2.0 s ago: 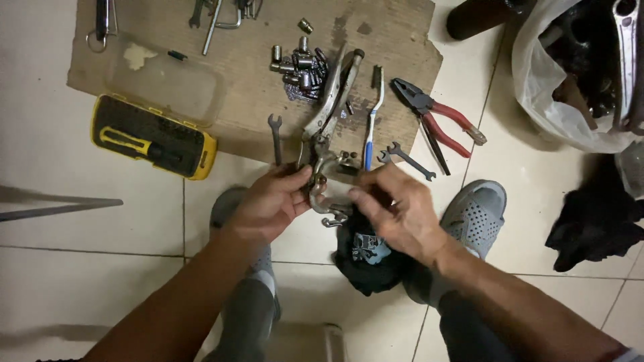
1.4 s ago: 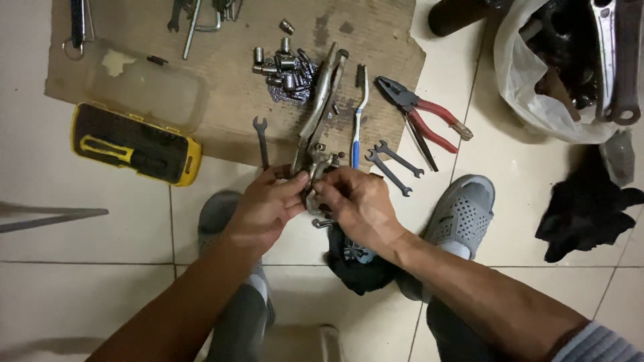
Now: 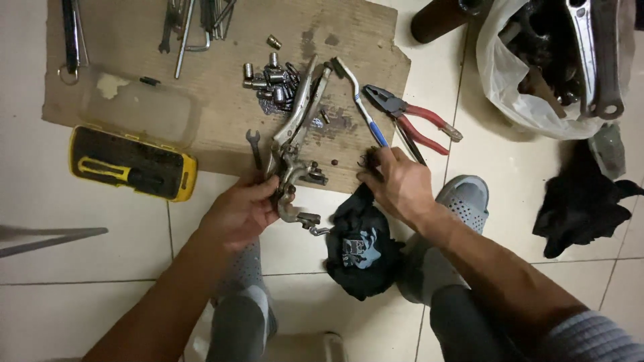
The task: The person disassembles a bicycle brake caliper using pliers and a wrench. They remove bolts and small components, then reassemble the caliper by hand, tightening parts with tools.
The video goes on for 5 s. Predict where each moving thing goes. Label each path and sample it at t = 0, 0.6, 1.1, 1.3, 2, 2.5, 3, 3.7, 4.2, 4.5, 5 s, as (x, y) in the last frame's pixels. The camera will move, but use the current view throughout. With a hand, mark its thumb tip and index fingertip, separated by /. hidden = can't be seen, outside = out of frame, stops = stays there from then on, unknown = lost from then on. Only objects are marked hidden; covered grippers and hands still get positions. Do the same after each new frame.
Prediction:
silver locking pliers: (301, 113) (301, 114) (298, 107) (295, 96) (305, 99) stops
metal brake caliper body: (295, 186) (295, 185) (295, 180) (302, 170) (312, 174) stops
curved caliper arm with brake pad: (287, 211) (286, 213) (288, 208) (297, 197) (308, 196) stops
small open-end wrench: (374, 171) (381, 171) (388, 170) stops
left hand: (279, 173)/(287, 167) (279, 177)/(289, 176) (278, 172)/(292, 168) (285, 165)/(293, 155) (305, 163)/(298, 156) (306, 161)/(298, 153) (307, 162)/(301, 154) (305, 164)/(298, 157) (308, 163)/(299, 158) (308, 163)/(299, 157) (301, 167)/(294, 158)
right hand: (364, 178)/(379, 164) (346, 175)/(361, 167) (337, 168)/(338, 159) (344, 151)/(350, 147) (316, 180)/(319, 186) (307, 186)/(311, 176) (316, 175)/(317, 180) (312, 177)/(315, 178) (308, 186)/(311, 179) (315, 179)/(314, 180) (344, 170)/(342, 161)

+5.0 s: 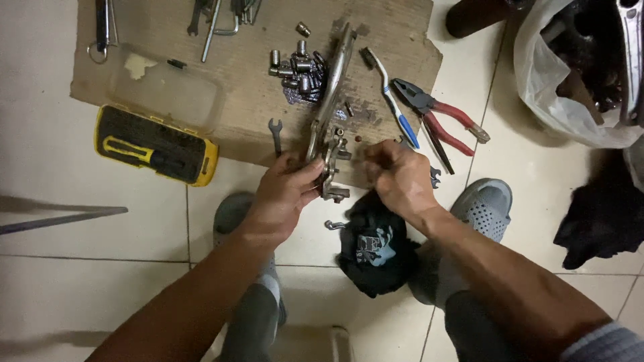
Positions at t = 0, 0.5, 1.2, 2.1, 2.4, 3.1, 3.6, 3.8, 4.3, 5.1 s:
silver locking pliers: (332, 88) (333, 88) (334, 89) (330, 78) (328, 75) (335, 86) (327, 86) (319, 85) (314, 84) (314, 82)
metal brake caliper body: (332, 166) (333, 165) (336, 161) (340, 144) (344, 138) (339, 142) (314, 157) (295, 151) stops
curved caliper arm with brake pad: (327, 188) (328, 188) (332, 183) (339, 180) (343, 171) (328, 160) (313, 182) (292, 181) (286, 181) (298, 181)
red-handled combination pliers: (434, 109) (434, 109) (434, 109) (434, 109) (434, 109) (434, 109) (434, 109) (433, 111) (425, 110) (386, 193)
left hand: (324, 159)/(317, 150) (327, 158)/(320, 148) (336, 161)/(327, 154) (331, 143)/(324, 145) (331, 138)/(317, 114) (324, 175)/(330, 171) (319, 170)/(329, 170) (316, 169)/(316, 171) (314, 167)/(315, 167) (308, 143)/(317, 165)
right hand: (367, 166)/(365, 156) (359, 158)/(361, 145) (323, 196)/(328, 188) (344, 200)/(339, 192) (355, 189)/(350, 183) (328, 196)/(324, 178) (442, 143)/(463, 105) (432, 154)/(441, 110) (421, 124)/(432, 110) (404, 206)/(417, 201)

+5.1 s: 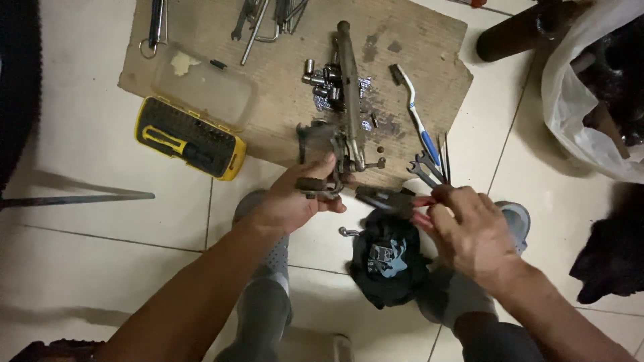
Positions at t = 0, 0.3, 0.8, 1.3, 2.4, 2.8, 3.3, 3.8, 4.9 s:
silver locking pliers: (350, 94) (355, 93) (359, 95) (361, 95) (374, 95) (372, 97) (376, 100) (382, 102) (382, 103)
metal brake caliper body: (322, 156) (340, 157) (347, 157) (346, 153) (355, 149) (353, 153) (352, 159) (369, 165) (392, 160)
curved caliper arm with brake pad: (324, 185) (334, 186) (340, 187) (341, 180) hidden hidden hidden (363, 186) (388, 183)
red-handled combination pliers: (408, 205) (400, 204) (404, 202) (404, 201) (400, 198) (408, 193) (403, 218) (396, 228) (396, 228)
curved wire brake spring: hidden hidden hidden hidden hidden hidden (394, 182) (373, 157) (372, 161)
left hand: (338, 149)/(343, 172) (343, 154)/(351, 173) (346, 157)/(354, 181) (333, 178)/(352, 177) (380, 171)/(362, 182) (364, 176)/(353, 187) (359, 185)/(351, 193) (404, 209)/(360, 179) (365, 173)/(364, 168)
right hand: (424, 220)/(437, 216) (409, 218)/(427, 204) (412, 214)/(427, 197) (416, 210)/(430, 200) (417, 208)/(422, 200) (434, 206)/(435, 198) (411, 224)/(425, 223) (402, 181)/(417, 150) (394, 200)/(412, 167)

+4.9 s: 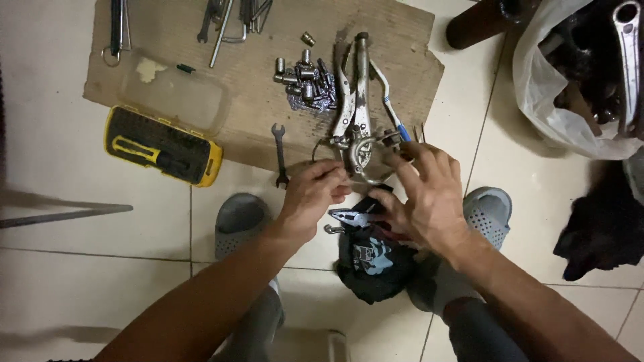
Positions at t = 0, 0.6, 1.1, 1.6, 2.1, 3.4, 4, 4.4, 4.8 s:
silver locking pliers: (354, 96) (362, 94) (364, 95) (364, 95) (362, 95) (368, 110) (363, 107) (370, 105) (374, 99)
metal brake caliper body: (367, 153) (380, 148) (386, 148) (382, 146) (380, 150) (398, 160) (393, 155) (397, 159) (403, 140)
curved caliper arm with brake pad: (364, 176) (374, 165) (394, 160) (432, 126) (432, 132) (438, 135) stops
left hand: (343, 167)/(342, 162) (360, 165)/(363, 160) (370, 169)/(375, 159) (374, 162)/(361, 167) (369, 161)/(360, 164) (316, 163)/(308, 166) (385, 166)/(379, 175) (388, 166)/(379, 175) (384, 165)/(382, 164)
right hand: (372, 193)/(387, 159) (371, 178)/(379, 168) (390, 170)/(392, 166) (433, 137)/(435, 129) (424, 151)/(424, 137) (399, 176)/(394, 169) (393, 187)/(388, 170) (400, 186)/(391, 170) (400, 183)/(397, 160)

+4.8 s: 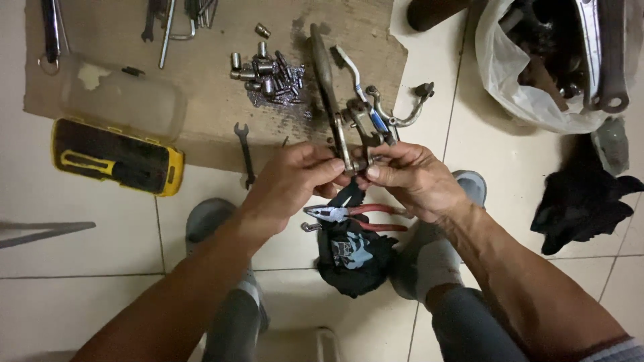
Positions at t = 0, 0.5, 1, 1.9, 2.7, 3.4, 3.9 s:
silver locking pliers: (329, 90) (327, 90) (328, 91) (302, 88) (291, 81) (272, 73) (273, 73)
metal brake caliper body: (364, 131) (357, 131) (364, 129) (317, 105) (298, 96) (242, 85) (244, 87)
left hand: (345, 159)/(345, 157) (342, 155)/(343, 152) (340, 156)/(342, 156) (293, 135)/(296, 145) (260, 122)/(283, 138) (224, 117)/(250, 129) (225, 118)/(253, 129)
right hand: (365, 176)/(361, 152) (367, 158)/(356, 151) (372, 155)/(363, 152) (335, 189)/(344, 188) (380, 183)/(384, 179) (344, 186)/(354, 186) (362, 156)/(368, 157)

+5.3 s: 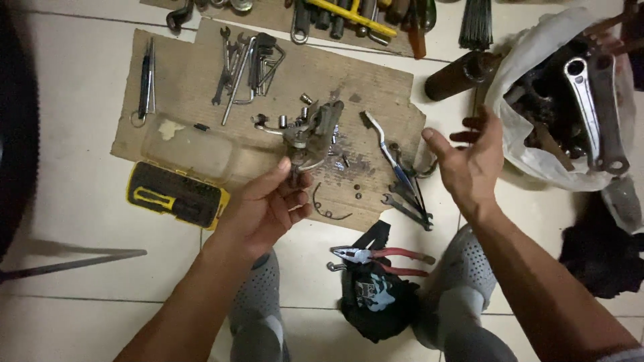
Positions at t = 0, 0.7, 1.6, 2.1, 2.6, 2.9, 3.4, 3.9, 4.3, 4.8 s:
silver locking pliers: (324, 131) (324, 137) (322, 137) (331, 137) (337, 139) (342, 137) stops
metal brake caliper body: (299, 139) (309, 147) (320, 155) (335, 161) (344, 161) (353, 165) (355, 166) (362, 170) (365, 168) (360, 175)
curved wire brake spring: (324, 210) (333, 213) (370, 194) (394, 212) hidden hidden hidden hidden hidden hidden
left hand: (285, 161)/(304, 172) (300, 165)/(315, 178) (321, 174)/(331, 187) (337, 182)/(347, 193) (347, 176)/(359, 191) (352, 183)/(363, 196) (357, 183)/(369, 200) (361, 186)/(375, 199) (362, 187)/(369, 198) (361, 195)/(368, 204)
right hand: (426, 128)/(483, 107) (342, 218)/(343, 218) (394, 213)/(387, 200) (400, 236)/(397, 225) (364, 219)/(367, 214) (365, 194)/(362, 182) (367, 192)/(365, 181) (365, 195)/(372, 181) (368, 194)/(375, 185) (364, 206)/(368, 192)

